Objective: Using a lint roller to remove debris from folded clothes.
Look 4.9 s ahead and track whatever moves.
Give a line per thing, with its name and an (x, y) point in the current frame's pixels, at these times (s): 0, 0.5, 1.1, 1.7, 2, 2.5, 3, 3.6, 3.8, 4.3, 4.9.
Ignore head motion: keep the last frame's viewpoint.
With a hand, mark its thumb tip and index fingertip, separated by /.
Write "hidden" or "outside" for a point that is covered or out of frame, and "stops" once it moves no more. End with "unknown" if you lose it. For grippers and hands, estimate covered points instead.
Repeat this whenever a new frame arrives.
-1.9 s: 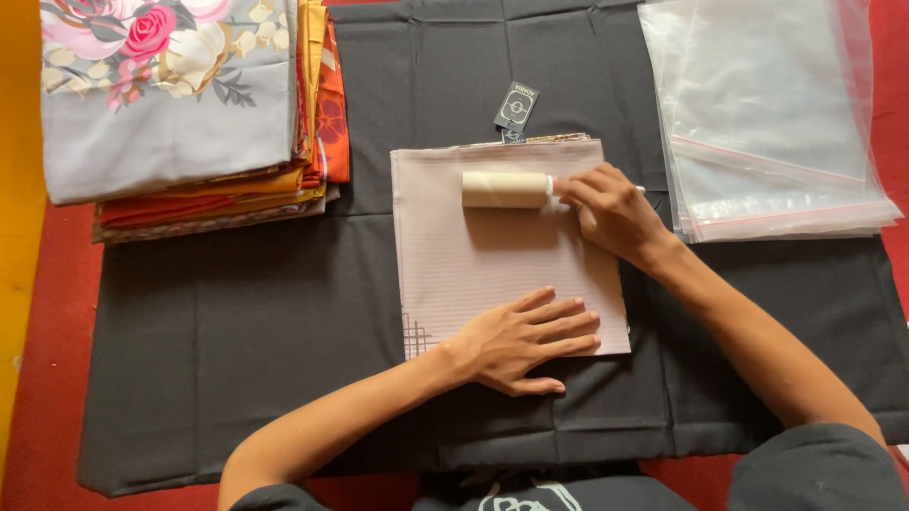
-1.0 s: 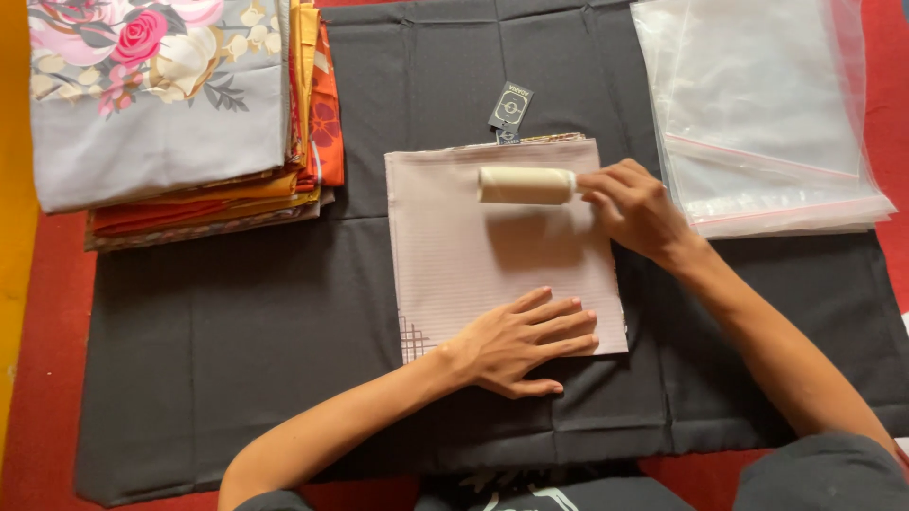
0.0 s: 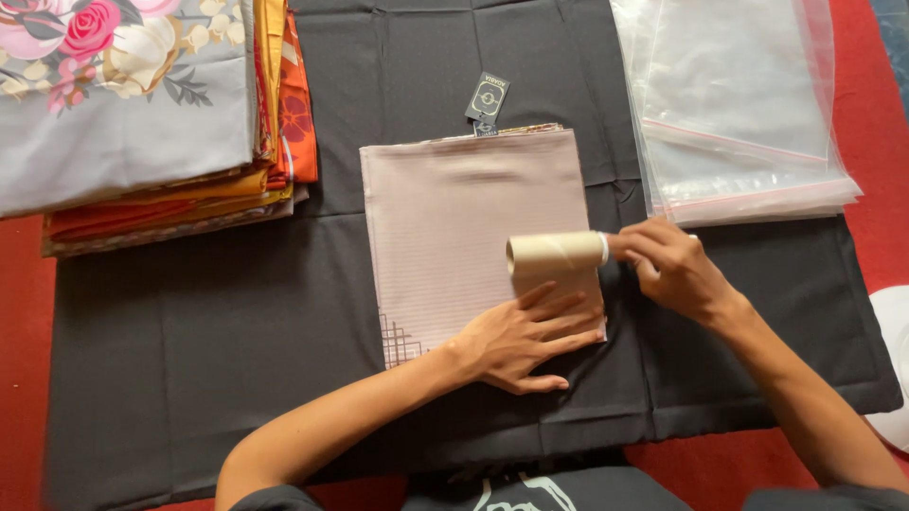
white lint roller: (577, 251) (569, 187) (411, 351) (355, 388) (402, 344) (579, 215) (551, 215) (551, 234) (544, 190) (553, 236) (552, 244)
folded pink and brown patterned cloth: (483, 244) (483, 244) (489, 242) (468, 241) stops
left hand: (562, 385)/(599, 334) (566, 388)/(602, 334) (388, 171)/(369, 158) (368, 158)/(355, 136) (363, 170)/(356, 128) (548, 360)/(572, 342) (553, 348)/(585, 319) stops
right hand: (629, 245)/(613, 251) (611, 198)/(596, 192) (433, 353)/(452, 335) (395, 359)/(409, 353) (450, 331)/(444, 319) (612, 224)/(606, 211) (591, 210)/(588, 216) (591, 228)/(589, 236) (586, 184)/(584, 196) (600, 231)/(593, 240) (595, 241)/(591, 250)

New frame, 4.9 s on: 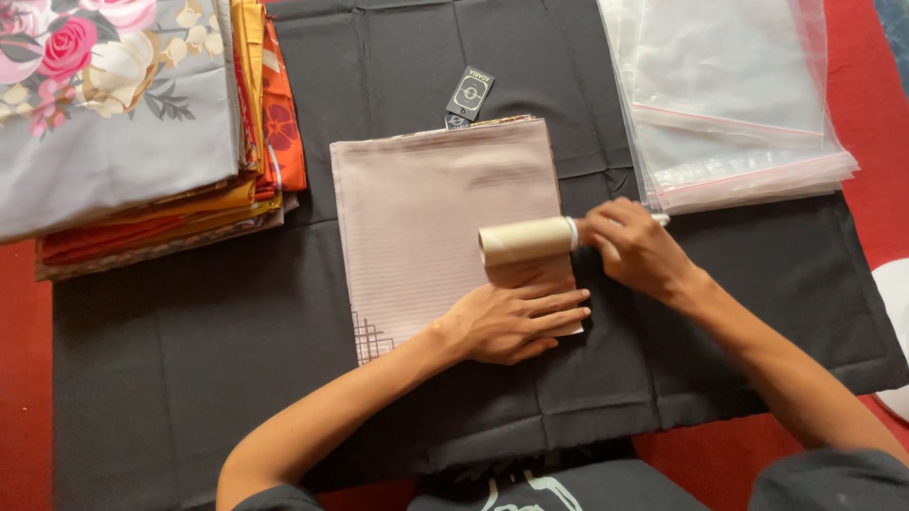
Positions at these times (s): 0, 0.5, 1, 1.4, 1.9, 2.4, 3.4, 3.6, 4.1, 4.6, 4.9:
white lint roller: (547, 237) (557, 226) (547, 184) (545, 209) (547, 208) (551, 246) (558, 326) (564, 284) (564, 332) (557, 288) (563, 296)
left hand: (554, 341)/(586, 313) (554, 342)/(583, 312) (554, 344)/(585, 312) (554, 344)/(585, 312) (509, 231)/(488, 158) (508, 200)/(530, 171) (507, 208)/(528, 183) stops
right hand: (590, 231)/(586, 241) (599, 221)/(597, 231) (585, 184)/(584, 194) (584, 205)/(585, 212) (588, 206)/(581, 207) (585, 241)/(579, 242) (595, 320)/(587, 323) (607, 279)/(600, 283) (601, 324)/(594, 327) (596, 283)/(589, 287) (602, 290)/(594, 294)

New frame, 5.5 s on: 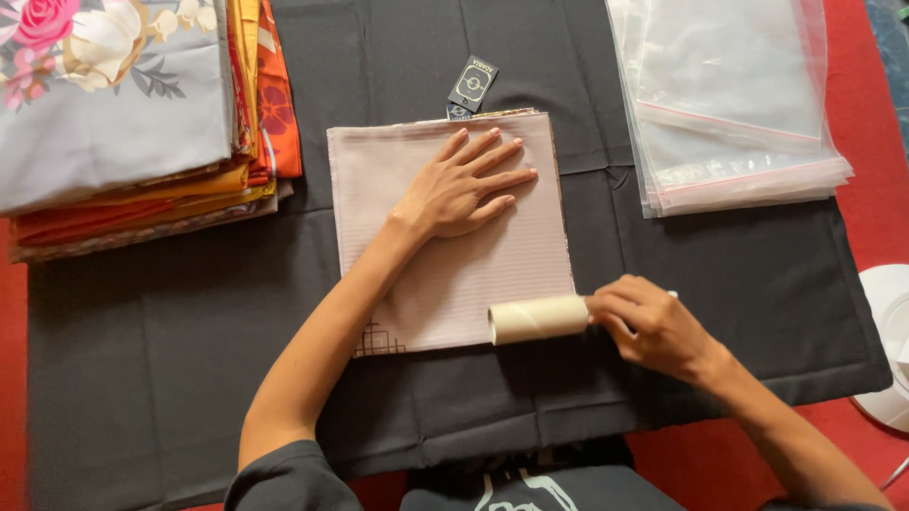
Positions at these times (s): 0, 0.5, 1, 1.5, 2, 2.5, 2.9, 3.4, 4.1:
white lint roller: (560, 317) (557, 312) (554, 243) (556, 256) (553, 304) (477, 302) (476, 239) (477, 272) (475, 247)
left hand: (509, 201)/(529, 177) (509, 202)/(530, 177) (509, 202)/(528, 177) (507, 202)/(529, 177) (502, 205)/(523, 173) (468, 196)/(487, 172) stops
right hand: (597, 309)/(593, 314) (595, 306)/(590, 310) (589, 243)/(584, 242) (592, 257)/(587, 256) (590, 303)/(581, 302) (517, 294)/(504, 297) (514, 240)/(512, 245) (519, 265)/(508, 269) (515, 248)/(509, 252)

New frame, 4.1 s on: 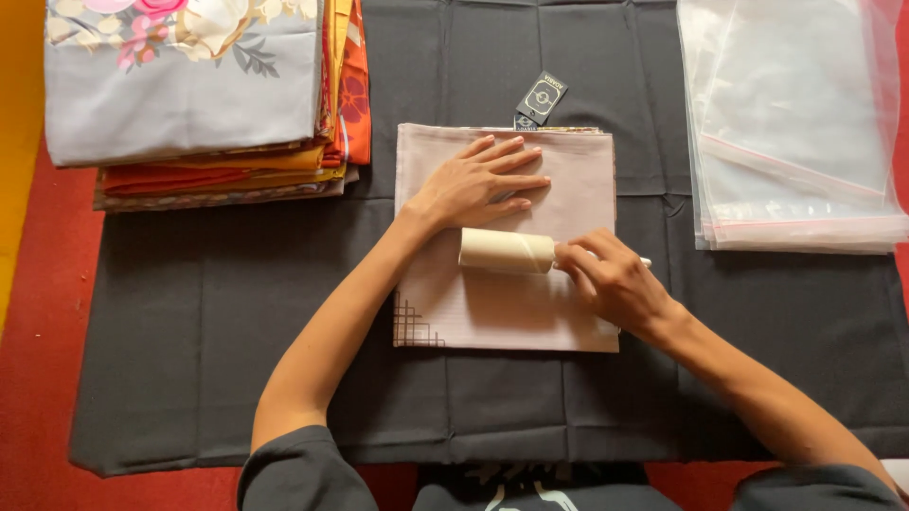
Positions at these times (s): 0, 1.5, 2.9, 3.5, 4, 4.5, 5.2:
white lint roller: (528, 253) (528, 329) (520, 330) (454, 334) (445, 304) (447, 279) (446, 341)
left hand: (528, 206)/(546, 183) (527, 207)/(543, 184) (524, 209)/(541, 182) (502, 200)/(521, 185) (492, 209)/(517, 190) stops
right hand: (568, 258)/(562, 261) (570, 328)/(554, 330) (560, 326)/(551, 328) (489, 333)/(483, 330) (481, 306)/(475, 308) (483, 282)/(474, 280) (480, 338)/(478, 336)

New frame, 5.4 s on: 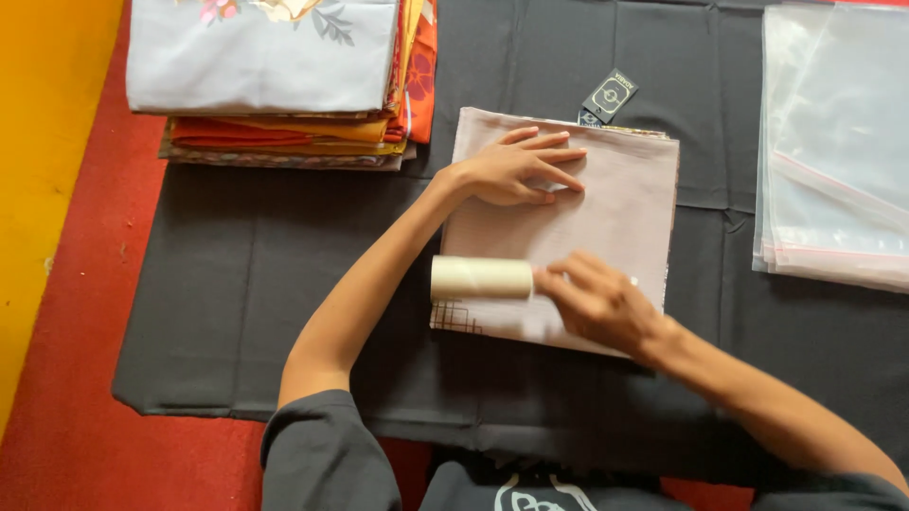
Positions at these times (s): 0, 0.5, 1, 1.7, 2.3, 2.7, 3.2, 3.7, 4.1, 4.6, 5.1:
white lint roller: (504, 278) (507, 305) (503, 324) (527, 255) (529, 247) (527, 311) (566, 330) (807, 186) (879, 176) stops
folded pink and brown patterned cloth: (558, 230) (558, 230) (558, 230) (558, 230) (558, 230) (558, 230) (558, 230) (558, 230) (558, 230) (556, 233) (630, 124)
left hand: (549, 202)/(579, 189) (553, 204)/(581, 188) (551, 204)/(581, 187) (550, 203)/(582, 185) (552, 203)/(584, 185) (552, 203)/(585, 186) (552, 200)/(581, 186) (557, 202)/(585, 186) (511, 139)/(539, 102) (483, 133)/(493, 117) (512, 13)/outside
right hand: (545, 281)/(537, 280) (538, 312)/(529, 310) (538, 325)/(531, 326) (546, 265)/(542, 266) (545, 264)/(544, 262) (548, 317)/(541, 320) (571, 333)/(562, 335) (739, 245)/(763, 214) (690, 179)/(710, 135) (657, 169)/(656, 142) (786, 82)/(808, 48)

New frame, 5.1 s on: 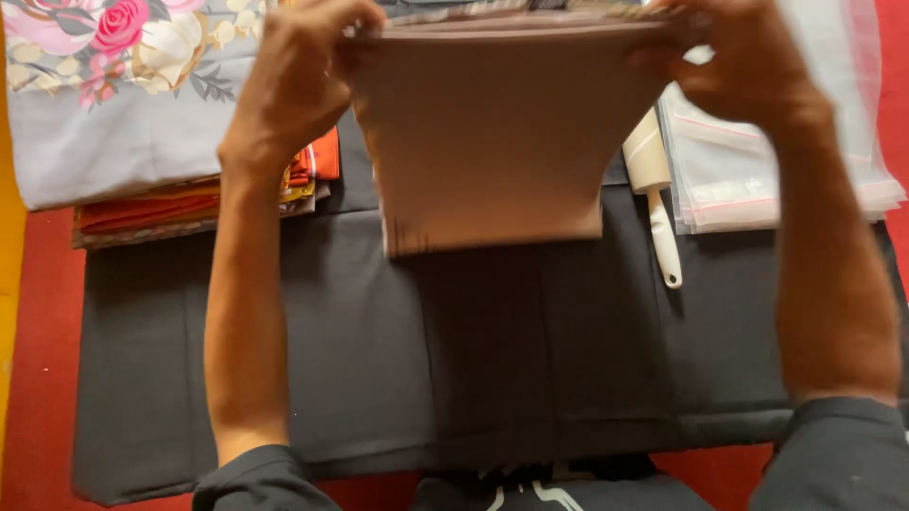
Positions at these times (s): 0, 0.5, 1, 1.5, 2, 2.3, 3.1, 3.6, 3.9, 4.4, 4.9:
folded pink and brown patterned cloth: (497, 135) (509, 216) (508, 222) (512, 218) (510, 224) (517, 229) (515, 222) (508, 215) (506, 217) (491, 223) (488, 226)
left hand: (350, 56)/(384, 26) (423, 296)/(454, 301) (430, 325)/(474, 282) (450, 347)/(521, 325) (449, 326)/(513, 294) (418, 165)/(408, 156) (450, 162)/(429, 134) (431, 236)/(406, 203) (425, 298)/(401, 262) (391, 311)/(385, 298) (542, 346)/(566, 292)
right hand: (644, 61)/(654, 26) (626, 268)/(604, 262) (620, 278)/(607, 281) (548, 236)/(460, 241) (630, 299)/(594, 270) (578, 196)/(559, 178) (583, 141)/(555, 134) (565, 294)/(558, 263) (591, 317)/(592, 301) (589, 312)/(592, 310) (655, 212)/(670, 202)

